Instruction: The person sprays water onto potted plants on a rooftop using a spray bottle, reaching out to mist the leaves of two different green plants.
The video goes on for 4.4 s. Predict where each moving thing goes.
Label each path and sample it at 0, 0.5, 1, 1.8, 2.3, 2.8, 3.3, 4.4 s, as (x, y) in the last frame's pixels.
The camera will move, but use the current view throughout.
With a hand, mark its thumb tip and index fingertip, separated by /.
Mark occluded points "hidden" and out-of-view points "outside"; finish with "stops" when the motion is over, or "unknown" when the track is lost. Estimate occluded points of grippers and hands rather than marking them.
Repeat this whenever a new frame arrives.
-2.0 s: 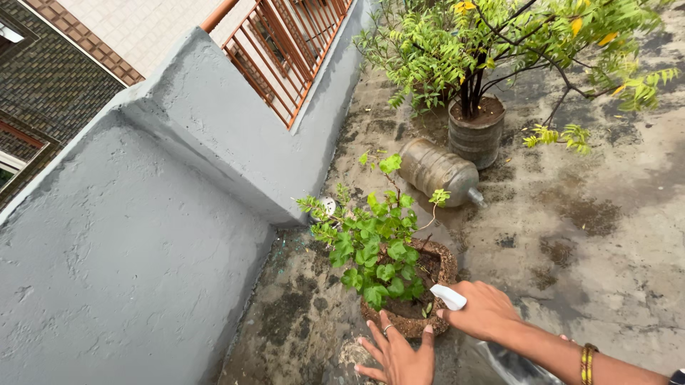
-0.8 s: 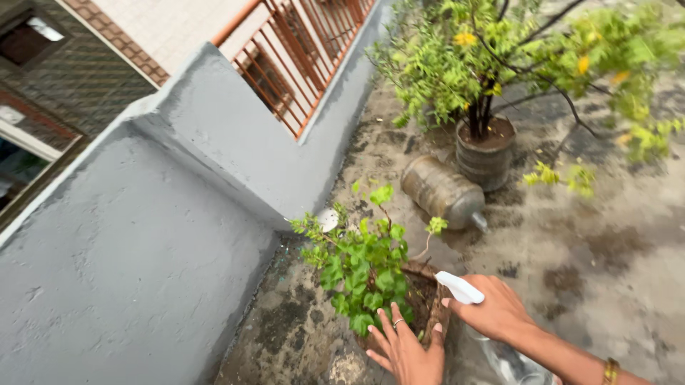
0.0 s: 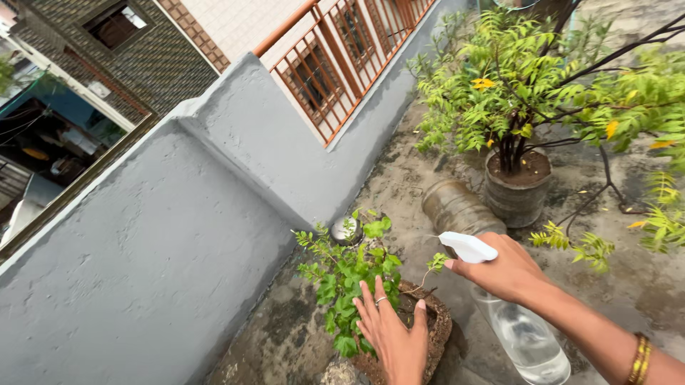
clear spray bottle with white nozzle: (507, 313) (508, 324) (509, 331) (476, 317) (386, 300) (323, 337) (322, 352) (335, 384)
left hand: (422, 304)/(373, 276) (434, 302)/(388, 275) (430, 305)/(379, 278) (391, 308)/(343, 285) (306, 318)/(273, 290) (270, 333)/(244, 302) (271, 333)/(244, 302) (278, 359)/(243, 328)
right hand: (451, 266)/(472, 271) (451, 273)/(466, 269) (452, 280)/(472, 281) (405, 271)/(421, 261) (324, 264)/(342, 252) (269, 299)/(288, 289) (272, 320)/(291, 310) (290, 345)/(318, 333)

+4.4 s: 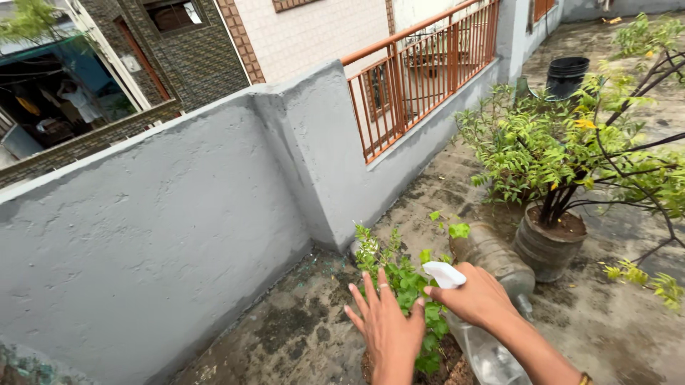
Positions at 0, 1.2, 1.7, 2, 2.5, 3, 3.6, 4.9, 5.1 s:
clear spray bottle with white nozzle: (477, 338) (502, 372) (499, 371) (522, 371) (521, 373) (525, 377) (548, 378) (616, 357) (607, 357)
left hand: (421, 302)/(376, 269) (449, 357)/(403, 315) (448, 351)/(402, 311) (457, 358)/(409, 317) (463, 359)/(414, 316) (461, 357)/(408, 314) (478, 375)/(427, 327) (558, 344)/(490, 314) (621, 343)/(543, 295)
right hand: (429, 292)/(450, 290) (453, 315)/(468, 310) (451, 316)/(466, 308) (470, 315)/(493, 315) (474, 316)/(497, 321) (475, 321)/(503, 321) (496, 318)/(517, 321) (545, 300)/(555, 299) (539, 300)/(541, 301)

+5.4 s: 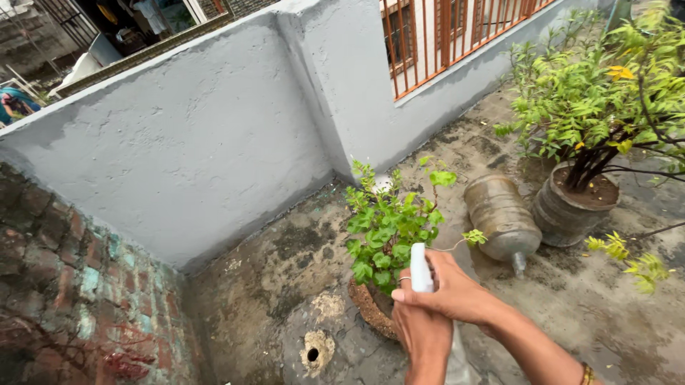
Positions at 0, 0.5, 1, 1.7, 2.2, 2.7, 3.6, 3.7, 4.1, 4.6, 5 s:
clear spray bottle with white nozzle: (441, 326) (381, 344) (365, 345) (335, 338) (335, 338) (321, 345) (300, 355) (305, 358) (333, 363) (419, 377) outside
left hand: (438, 282)/(419, 273) (384, 286)/(369, 298) (373, 290)/(352, 296) (336, 280)/(323, 296) (336, 289)/(328, 297) (325, 297)/(314, 302) (301, 305)/(288, 310) (305, 308)/(290, 304) (336, 314)/(321, 314) (423, 325)/(402, 324) (537, 337)/(511, 339)
right hand: (400, 293)/(417, 249) (396, 246)/(405, 224) (380, 257)/(389, 233) (349, 244)/(357, 221) (349, 243)/(359, 222) (345, 256)/(355, 235) (328, 266)/(338, 245) (333, 271)/(342, 251) (364, 287)/(375, 265) (434, 289)/(440, 267) (532, 289)/(536, 263)

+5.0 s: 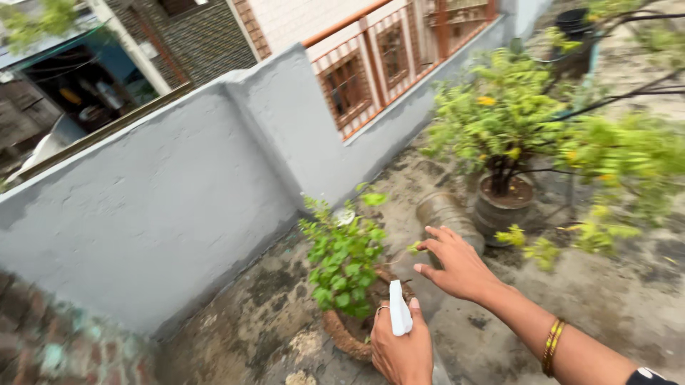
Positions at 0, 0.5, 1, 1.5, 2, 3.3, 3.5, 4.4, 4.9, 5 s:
clear spray bottle with white nozzle: (422, 351) (571, 263) (617, 182) (637, 158) (684, 161) (468, 196) (458, 188) (367, 181) (346, 179) (344, 178)
left hand: (416, 302)/(401, 309) (595, 245)/(570, 235) (640, 159)/(618, 164) (646, 121)/(621, 134) outside/(651, 129) (478, 162)/(463, 171) (467, 159)/(451, 163) (379, 154)/(370, 162) (357, 150)/(349, 155) (353, 151)/(347, 155)
right hand: (419, 270)/(422, 250) (593, 222)/(596, 206) (657, 144)/(664, 125) (650, 112)/(648, 92) outside (513, 132)/(514, 118) (500, 130)/(500, 116) (424, 144)/(429, 130) (414, 140)/(414, 124) (414, 140)/(410, 122)

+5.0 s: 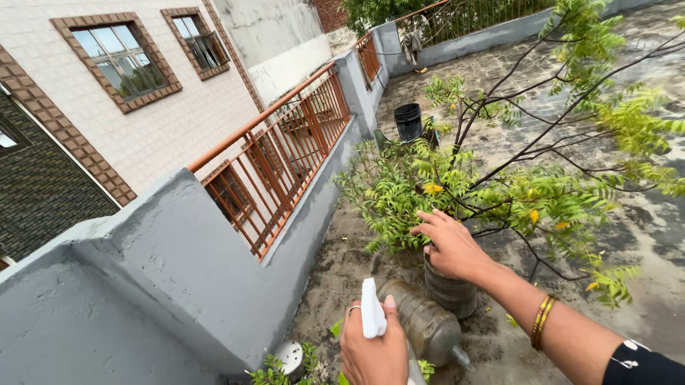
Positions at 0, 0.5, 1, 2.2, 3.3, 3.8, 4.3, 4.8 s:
clear spray bottle with white nozzle: (394, 349) (377, 366) (386, 380) (416, 366) (398, 313) (464, 277) (663, 259) outside
left hand: (391, 301)/(376, 308) (376, 318)/(361, 331) (384, 332)/(367, 339) (420, 323)/(401, 328) (409, 280)/(394, 286) (475, 248)/(454, 256) outside/(661, 238) outside
right hand: (427, 251)/(414, 231) (407, 279)/(395, 255) (412, 293)/(399, 274) (443, 270)/(436, 248) (434, 220)/(424, 185) (492, 200)/(484, 164) (658, 181)/(662, 147) outside

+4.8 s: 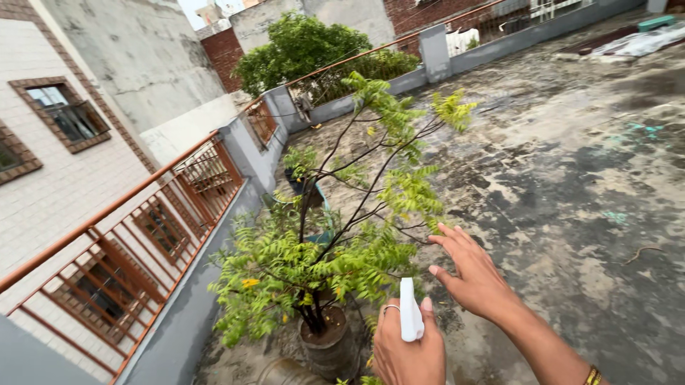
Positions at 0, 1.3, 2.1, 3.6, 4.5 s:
clear spray bottle with white nozzle: (415, 338) (421, 243) (527, 247) (529, 294) (528, 272)
left hand: (428, 302)/(409, 310) (427, 212)/(419, 228) (521, 217)/(515, 236) (509, 260)/(503, 279) (507, 238)/(503, 254)
right hand: (434, 272)/(431, 236) (427, 206)/(431, 187) (504, 216)/(491, 200) (502, 265)/(488, 249) (491, 251)/(479, 233)

